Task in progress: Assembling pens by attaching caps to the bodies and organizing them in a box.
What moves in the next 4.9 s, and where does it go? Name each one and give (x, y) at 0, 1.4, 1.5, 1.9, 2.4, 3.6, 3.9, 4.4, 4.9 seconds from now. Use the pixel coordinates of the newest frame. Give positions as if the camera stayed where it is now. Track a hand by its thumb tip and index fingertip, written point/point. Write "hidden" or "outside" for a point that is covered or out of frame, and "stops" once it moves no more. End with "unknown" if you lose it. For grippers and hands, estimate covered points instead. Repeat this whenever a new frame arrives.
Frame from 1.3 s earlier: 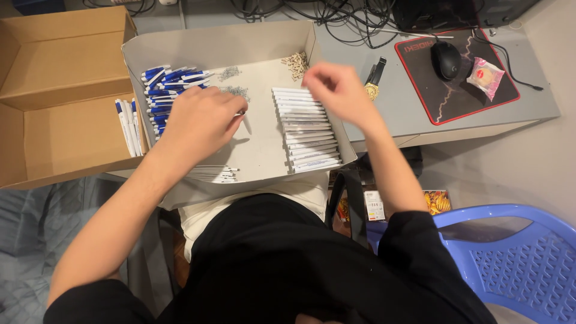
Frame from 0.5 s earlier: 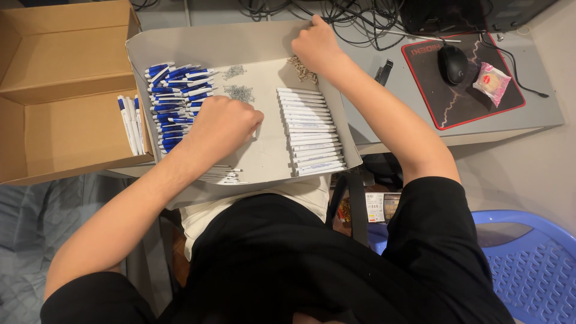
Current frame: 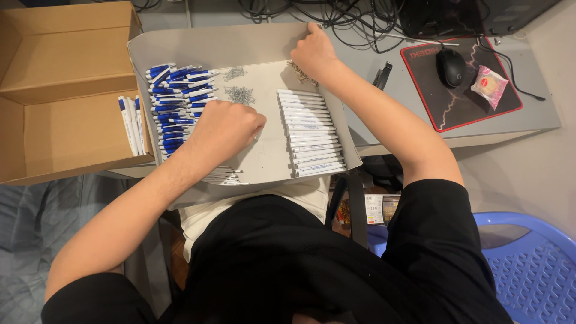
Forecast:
small beige pen insert: hidden (262, 87) (261, 92) (262, 113) hidden hidden hidden hidden hidden
left hand: (238, 122)/(239, 135) (253, 120)/(244, 126) (253, 121)/(248, 124) (255, 124)/(252, 126) (257, 127)/(256, 127) (255, 127)/(258, 128) (257, 128)/(259, 128) (206, 108)/(209, 101) (199, 124)/(202, 117)
right hand: (315, 59)/(316, 68) (270, 91)/(262, 91) (272, 95)/(262, 97) (271, 115)/(263, 117) (264, 117)/(261, 119) (262, 117)/(259, 118) (264, 117)/(260, 119) (262, 121)/(257, 123) (264, 126)/(261, 120)

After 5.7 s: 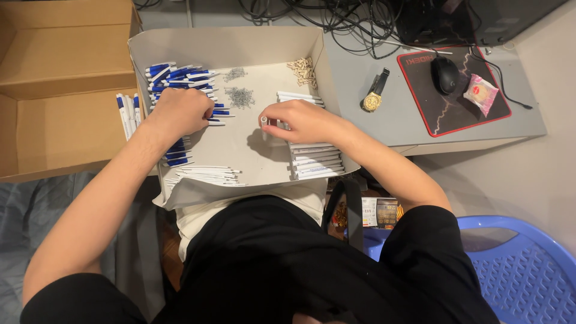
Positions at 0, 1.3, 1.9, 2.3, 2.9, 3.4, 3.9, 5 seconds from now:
white pen barrel: (265, 126) (268, 115) (266, 118) (270, 113) (276, 107) (278, 107) (279, 107) (264, 112)
blue pen grip with refill: hidden (236, 114) (244, 116) (249, 111) (255, 102) (253, 102) (246, 105) (219, 111)
left hand: (201, 123)/(204, 117) (230, 116)/(224, 113) (239, 117)/(233, 116) (248, 114)/(244, 110) (258, 105)/(263, 101) (257, 104)/(265, 101) (247, 111)/(258, 107) (227, 119)/(235, 114)
right hand: (263, 128)/(267, 128) (267, 118)/(263, 120) (266, 121)/(258, 120) (269, 115)/(254, 111) (272, 112)/(259, 110) (274, 107)/(263, 109) (268, 108)/(267, 110) (297, 120)/(287, 105)

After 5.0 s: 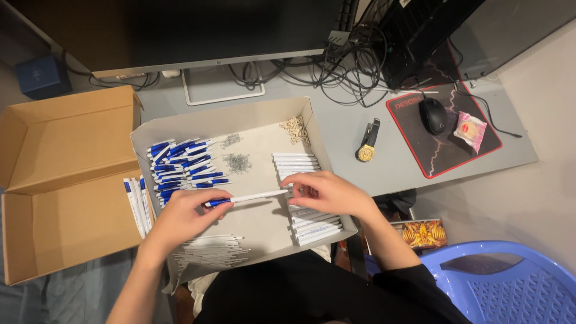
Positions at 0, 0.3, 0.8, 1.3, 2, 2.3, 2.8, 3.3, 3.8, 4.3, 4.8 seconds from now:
white pen barrel: (261, 195) (269, 197) (272, 197) (270, 197) (273, 198) (272, 198) (270, 200) (270, 199) (273, 196) (270, 199) (270, 200)
blue pen grip with refill: (219, 202) (229, 204) (235, 204) (235, 203) (236, 206) stops
left hand: (227, 207)/(234, 201) (236, 207)/(242, 201) (241, 206)/(248, 199) (241, 206)/(248, 198) (243, 209)/(248, 202) stops
right hand: (293, 200)/(282, 185) (289, 201)/(286, 193) (288, 198)/(290, 195) (288, 193)/(289, 197) (289, 198)/(288, 199) (288, 197)/(289, 200) (286, 196)/(299, 204) (286, 193)/(298, 203) (287, 195)/(295, 200) (286, 196)/(304, 205) (287, 195)/(308, 207)

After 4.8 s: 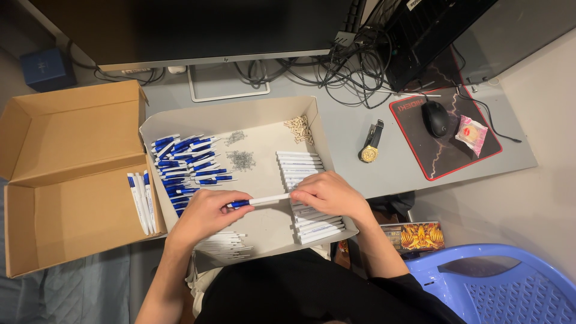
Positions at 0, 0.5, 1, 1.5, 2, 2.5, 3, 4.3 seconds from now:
right hand: (290, 193)/(310, 205) (292, 196)/(293, 192) (291, 194)/(295, 199) (290, 193)/(306, 203) (293, 195)/(297, 200) (292, 195)/(308, 206) (293, 198)/(294, 194) (293, 195)/(298, 200)

